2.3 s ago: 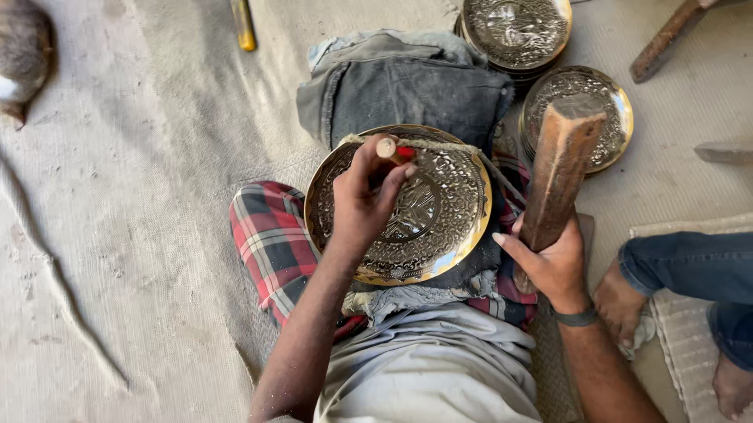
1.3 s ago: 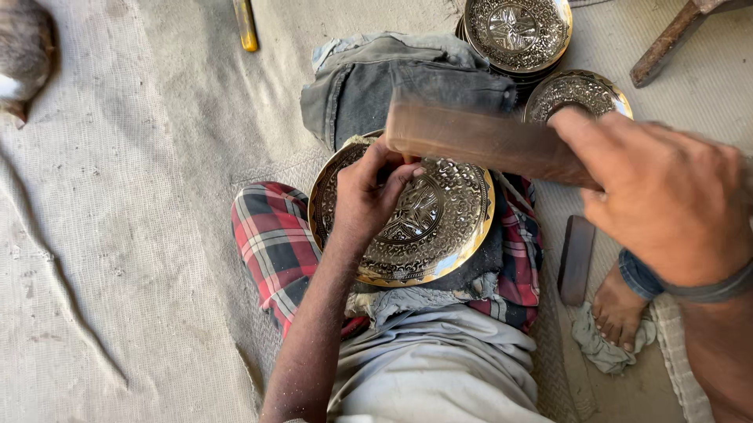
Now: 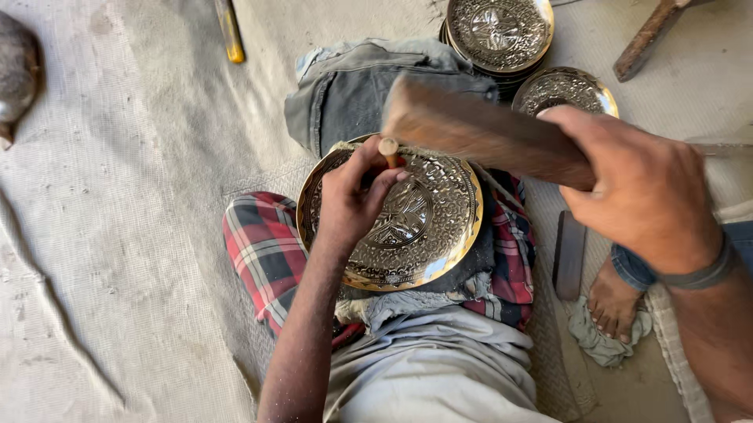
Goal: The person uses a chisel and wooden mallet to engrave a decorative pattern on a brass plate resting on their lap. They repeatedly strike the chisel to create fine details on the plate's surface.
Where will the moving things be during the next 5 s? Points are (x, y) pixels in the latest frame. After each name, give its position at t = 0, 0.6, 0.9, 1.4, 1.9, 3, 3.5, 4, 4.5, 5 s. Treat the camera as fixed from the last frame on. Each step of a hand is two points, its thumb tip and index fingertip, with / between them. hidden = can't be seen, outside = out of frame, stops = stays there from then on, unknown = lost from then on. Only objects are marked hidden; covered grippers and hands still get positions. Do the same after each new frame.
yellow and red handled chisel: (392, 155) (401, 156) (401, 156) (403, 157) (404, 157) (411, 159) (401, 162) (200, 202) (226, 207) (345, 175)
wooden block mallet: (506, 141) (513, 138) (522, 127) (517, 150) (556, 123) (537, 168) (541, 172) (544, 301) (544, 301) (561, 278)
left hand: (404, 170)/(388, 132) (410, 175)/(400, 136) (405, 177)/(398, 139) (407, 178)/(398, 135) (409, 181)/(399, 138) (411, 185)/(412, 142) (401, 182)/(398, 148) (215, 198)/(186, 188) (240, 203)/(220, 193) (356, 202)/(340, 167)
right hand: (563, 173)/(560, 113) (577, 178)/(570, 115) (562, 184)/(572, 109) (573, 187)/(571, 118) (567, 188)/(579, 124) (563, 197)/(583, 137) (557, 218)/(579, 166) (630, 260)/(695, 240) (646, 262)/(648, 255) (548, 305)/(566, 291)

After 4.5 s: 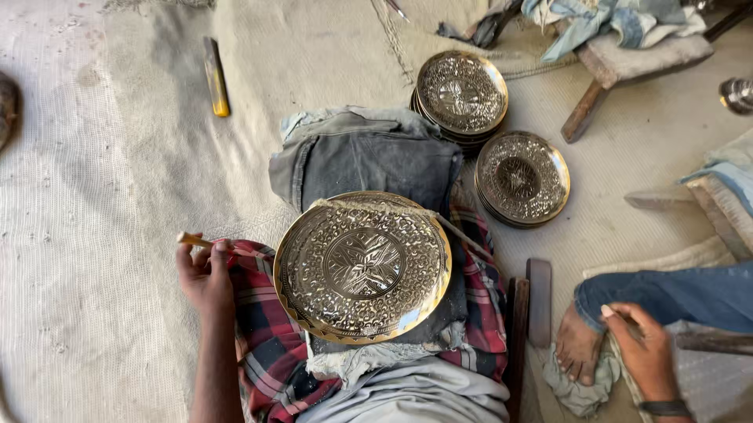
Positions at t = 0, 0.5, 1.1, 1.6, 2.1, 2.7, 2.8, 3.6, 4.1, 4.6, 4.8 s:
yellow and red handled chisel: (205, 244) (330, 217) (375, 204) (374, 207) (375, 212) (375, 212) (375, 214) (372, 211) (255, 227) (161, 258) (171, 257)
wooden block mallet: (518, 341) (530, 316) (544, 261) (440, 202) (467, 204) (481, 184) (454, 224) (438, 237) (529, 304) (505, 380) (505, 380)
left hand: (219, 241)/(199, 230) (340, 243)/(326, 210) (383, 226)/(368, 187) (382, 227)/(370, 185) (382, 234)/(372, 194) (380, 233)/(375, 195) (381, 233)/(376, 196) (377, 232)/(377, 192) (275, 238)/(252, 213) (174, 253)/(152, 251) (181, 253)/(157, 249)
right hand: (602, 300)/(604, 294) (519, 342)/(535, 328) (526, 288)/(545, 251) (526, 214)/(516, 162) (515, 219)/(532, 171) (511, 219)/(519, 182) (533, 222)/(513, 178) (523, 235)/(512, 181) (508, 307)/(533, 290) (491, 333)/(511, 322) (489, 333)/(507, 323)

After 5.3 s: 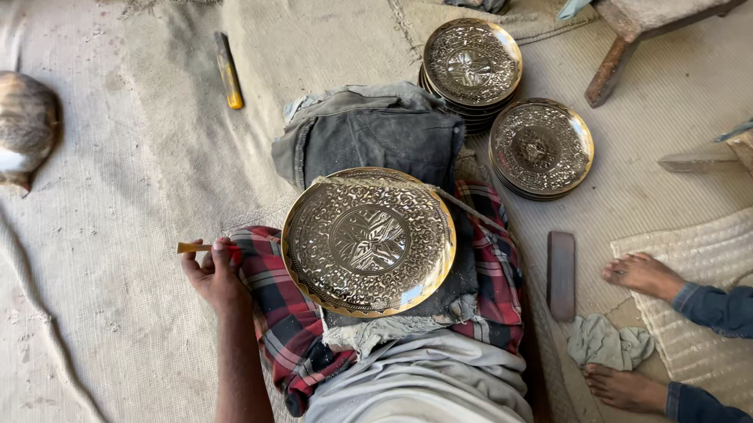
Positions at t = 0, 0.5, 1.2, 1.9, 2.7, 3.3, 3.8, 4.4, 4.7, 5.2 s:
yellow and red handled chisel: (208, 248) (334, 181) (378, 186) (377, 183) (377, 185) (379, 187) (386, 184) stops
wooden block mallet: (533, 376) (530, 318) (525, 201) (465, 127) (427, 157) (465, 192) (529, 194) (460, 156) (453, 188) (449, 189)
left hand: (218, 242)/(200, 238) (350, 208)/(334, 174) (389, 209)/(374, 168) (386, 204)/(377, 165) (384, 209)/(376, 168) (385, 209)/(380, 167) (389, 204)/(383, 163) (392, 205)/(386, 164) stops
right hand: (516, 317)/(533, 311) (535, 317)/(550, 313) (564, 211)/(586, 164) (523, 176)/(531, 138) (497, 180)/(496, 118) (529, 200)/(502, 148) (505, 226)/(538, 183) (540, 196)/(535, 141) (543, 216)/(547, 155) (532, 209)/(539, 158)

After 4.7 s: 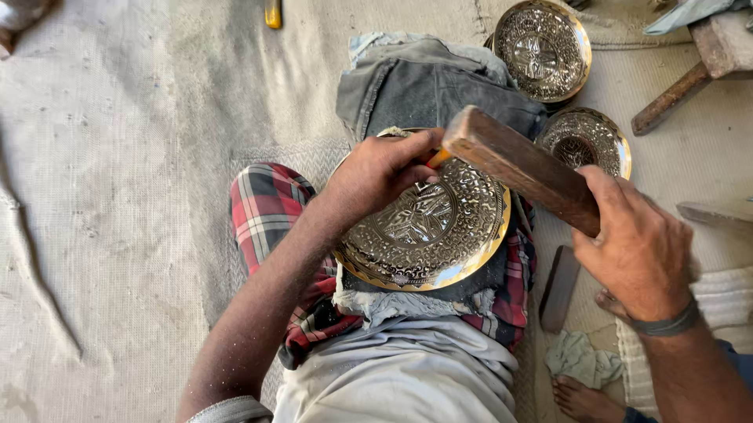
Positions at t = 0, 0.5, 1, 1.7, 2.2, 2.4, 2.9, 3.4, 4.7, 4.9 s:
yellow and red handled chisel: (438, 159) (440, 155) (441, 153) (441, 157) (445, 157) (447, 158) (445, 157) (444, 159) (400, 155) (401, 153)
wooden block mallet: (535, 174) (536, 173) (660, 159) (543, 187) (537, 211) (650, 184) (559, 175) (542, 190) (502, 114) (498, 116)
left hand: (439, 177)/(444, 136) (440, 178)/(445, 138) (437, 176)/(444, 136) (437, 174)/(451, 135) (443, 182)/(454, 133) (445, 183)/(456, 135) (440, 178)/(459, 132) (436, 175)/(457, 133) (416, 172)/(396, 142) (414, 170)/(397, 147)
right hand: (576, 224)/(603, 166) (571, 215)/(597, 167) (561, 216)/(594, 175) (564, 242)/(591, 188) (541, 253)/(571, 211) (549, 231)/(587, 189) (560, 233)/(589, 183) (566, 230)/(598, 178) (590, 179)/(561, 99) (576, 169)/(545, 96)

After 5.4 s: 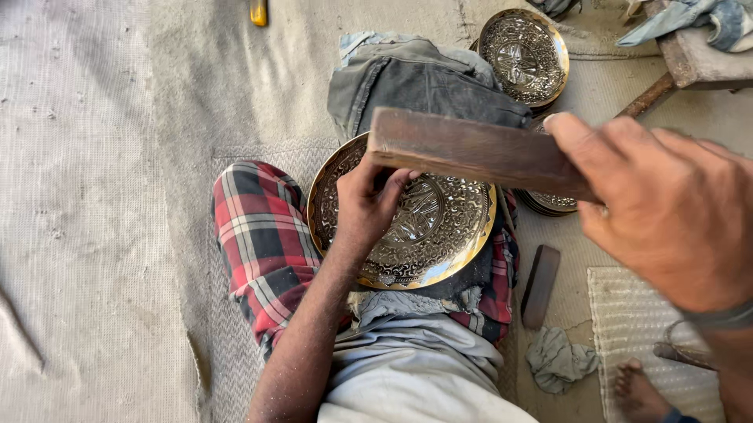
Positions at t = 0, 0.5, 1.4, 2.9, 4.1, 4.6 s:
yellow and red handled chisel: (394, 172) (401, 147) (430, 157) (459, 176) (481, 187) (479, 194)
wooden block mallet: (494, 153) (547, 102) (537, 161) (564, 262) (538, 224) (579, 235)
left hand: (409, 169)/(402, 146) (412, 168)/(392, 133) (430, 181)/(431, 134) (453, 197)/(468, 157) (467, 198)/(502, 170) (466, 201)/(498, 178)
right hand: (591, 182)/(568, 123) (557, 171)/(562, 100) (574, 201)/(590, 152) (509, 282)/(540, 267) (535, 259)/(563, 233) (526, 259)/(552, 235)

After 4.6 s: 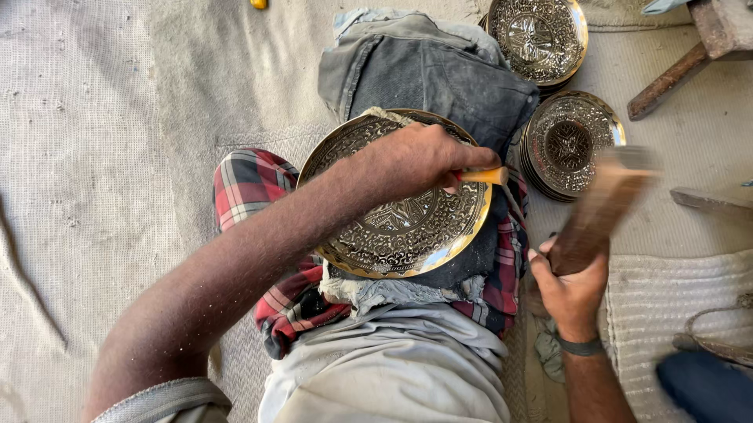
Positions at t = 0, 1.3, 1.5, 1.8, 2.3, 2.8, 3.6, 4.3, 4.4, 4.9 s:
yellow and red handled chisel: (479, 176) (467, 188) (463, 189) (461, 187) (451, 184) (447, 182) (293, 49) (471, 144) (490, 143) (493, 149)
wooden block mallet: (594, 217) (570, 229) (585, 229) (536, 217) (592, 216) (520, 214) (505, 181) (549, 186) (562, 192) (643, 187)
large engraved brass plate: (394, 195) (394, 195) (394, 195) (394, 195) (394, 195) (394, 195) (388, 185) (436, 192) (433, 188) (429, 192)
left hand: (465, 185)/(499, 158) (452, 190)/(491, 176) (449, 193)/(485, 179) (444, 198)/(485, 177) (437, 196)/(475, 171) (432, 195)/(467, 170) (301, 49)/(265, 4) (465, 165)/(473, 125) (474, 166)/(495, 127) (474, 166)/(503, 133)
right hand: (535, 244)/(564, 218) (528, 245)/(566, 226) (526, 246)/(566, 226) (522, 251)/(556, 222) (524, 242)/(552, 220) (525, 241)/(552, 216) (472, 235)/(503, 191) (507, 221)/(538, 172) (510, 232)/(545, 186) (564, 216)/(613, 190)

